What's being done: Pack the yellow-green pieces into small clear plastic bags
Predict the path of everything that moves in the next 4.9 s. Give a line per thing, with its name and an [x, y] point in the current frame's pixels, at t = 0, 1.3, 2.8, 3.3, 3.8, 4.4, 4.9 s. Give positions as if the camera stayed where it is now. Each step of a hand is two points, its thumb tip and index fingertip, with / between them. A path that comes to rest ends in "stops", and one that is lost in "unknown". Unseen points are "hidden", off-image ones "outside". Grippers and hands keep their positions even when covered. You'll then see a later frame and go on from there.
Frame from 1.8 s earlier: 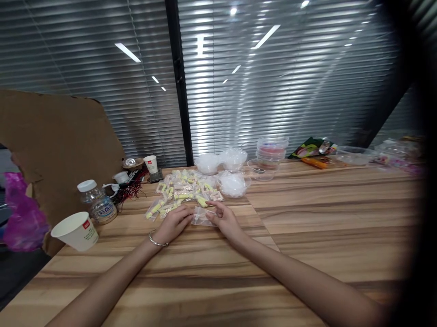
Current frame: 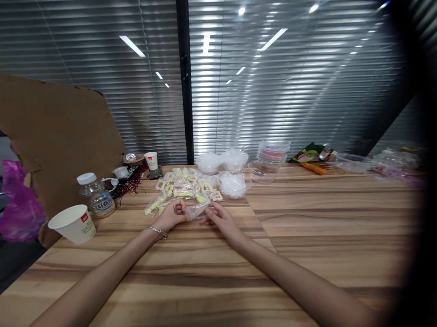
left hand: [193, 217]/[183, 211] [196, 216]/[195, 212] [195, 217]/[192, 218] [193, 211]/[188, 206] [193, 213]/[190, 202] [193, 213]/[192, 201] [190, 207]/[187, 206]
right hand: [206, 209]/[204, 206] [207, 208]/[210, 214] [205, 211]/[206, 214] [204, 213]/[205, 215] [204, 213]/[205, 216] [204, 212]/[205, 215] [215, 202]/[208, 208]

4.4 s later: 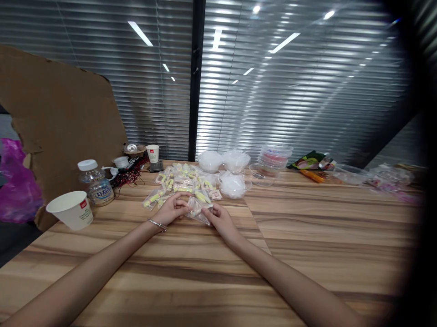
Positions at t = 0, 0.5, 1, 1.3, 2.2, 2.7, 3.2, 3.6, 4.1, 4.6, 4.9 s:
right hand: [203, 209]/[204, 212] [215, 200]/[206, 205] [206, 206]/[205, 206] [204, 211]/[205, 204] [205, 209]/[209, 200] [203, 212]/[206, 201] stops

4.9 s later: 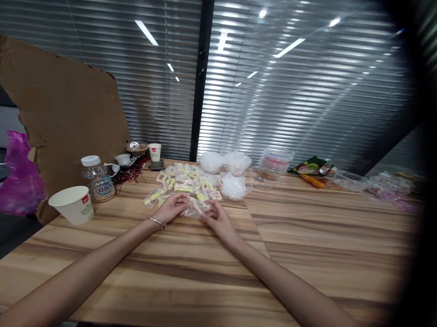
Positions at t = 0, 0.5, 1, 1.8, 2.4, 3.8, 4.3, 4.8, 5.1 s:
right hand: [202, 214]/[206, 203] [202, 214]/[205, 203] [201, 216]/[204, 204] [201, 215]/[204, 207] [202, 216]/[202, 218] [205, 211]/[204, 204] stops

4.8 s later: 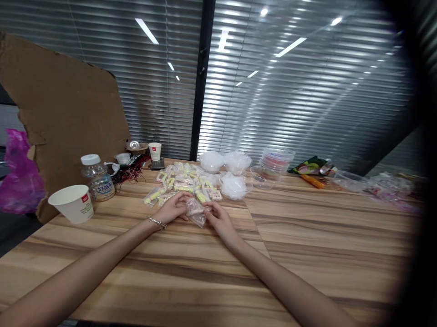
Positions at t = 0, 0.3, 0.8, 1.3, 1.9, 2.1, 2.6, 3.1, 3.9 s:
left hand: [191, 209]/[192, 197] [192, 206]/[192, 197] [191, 205]/[188, 200] [188, 201]/[188, 201] [188, 198]/[188, 205] [190, 202]/[187, 206] [191, 208]/[190, 203] [192, 211]/[191, 195] [190, 207]/[190, 195]
right hand: [205, 210]/[203, 206] [207, 208]/[204, 204] [206, 208]/[203, 207] [207, 208]/[204, 206] [206, 209]/[203, 206] [205, 211]/[203, 207] [206, 218]/[201, 209] [208, 221]/[201, 210] [205, 215]/[202, 207]

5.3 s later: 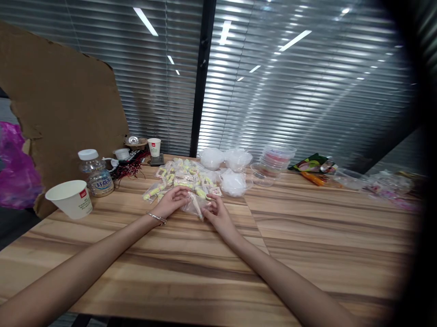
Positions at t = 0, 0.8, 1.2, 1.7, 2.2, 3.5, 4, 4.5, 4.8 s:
left hand: [191, 200]/[191, 191] [192, 198]/[192, 191] [192, 199]/[191, 193] [187, 193]/[189, 200] [191, 201]/[190, 193] [191, 203]/[190, 195] [191, 198]/[191, 199] [191, 203]/[189, 185] [192, 204]/[191, 198]
right hand: [203, 209]/[207, 197] [204, 208]/[206, 199] [203, 209]/[204, 203] [203, 210]/[202, 209] [205, 206]/[201, 207] [205, 208]/[207, 203] [210, 207]/[205, 206] [204, 208]/[209, 194] [204, 208]/[206, 201]

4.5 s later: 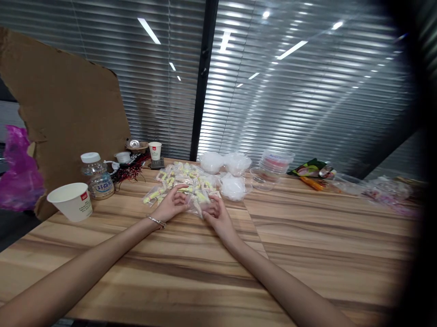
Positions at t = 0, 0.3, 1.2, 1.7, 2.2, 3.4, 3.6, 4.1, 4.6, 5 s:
left hand: [191, 207]/[189, 188] [192, 208]/[191, 201] [192, 206]/[189, 205] [192, 205]/[191, 206] [191, 202]/[192, 204] [190, 201]/[190, 200] [190, 201]/[190, 200] [188, 196]/[189, 199] stops
right hand: [204, 212]/[209, 198] [204, 212]/[206, 205] [202, 211]/[203, 207] [204, 210]/[204, 210] [204, 209]/[203, 207] [208, 206]/[206, 202] stops

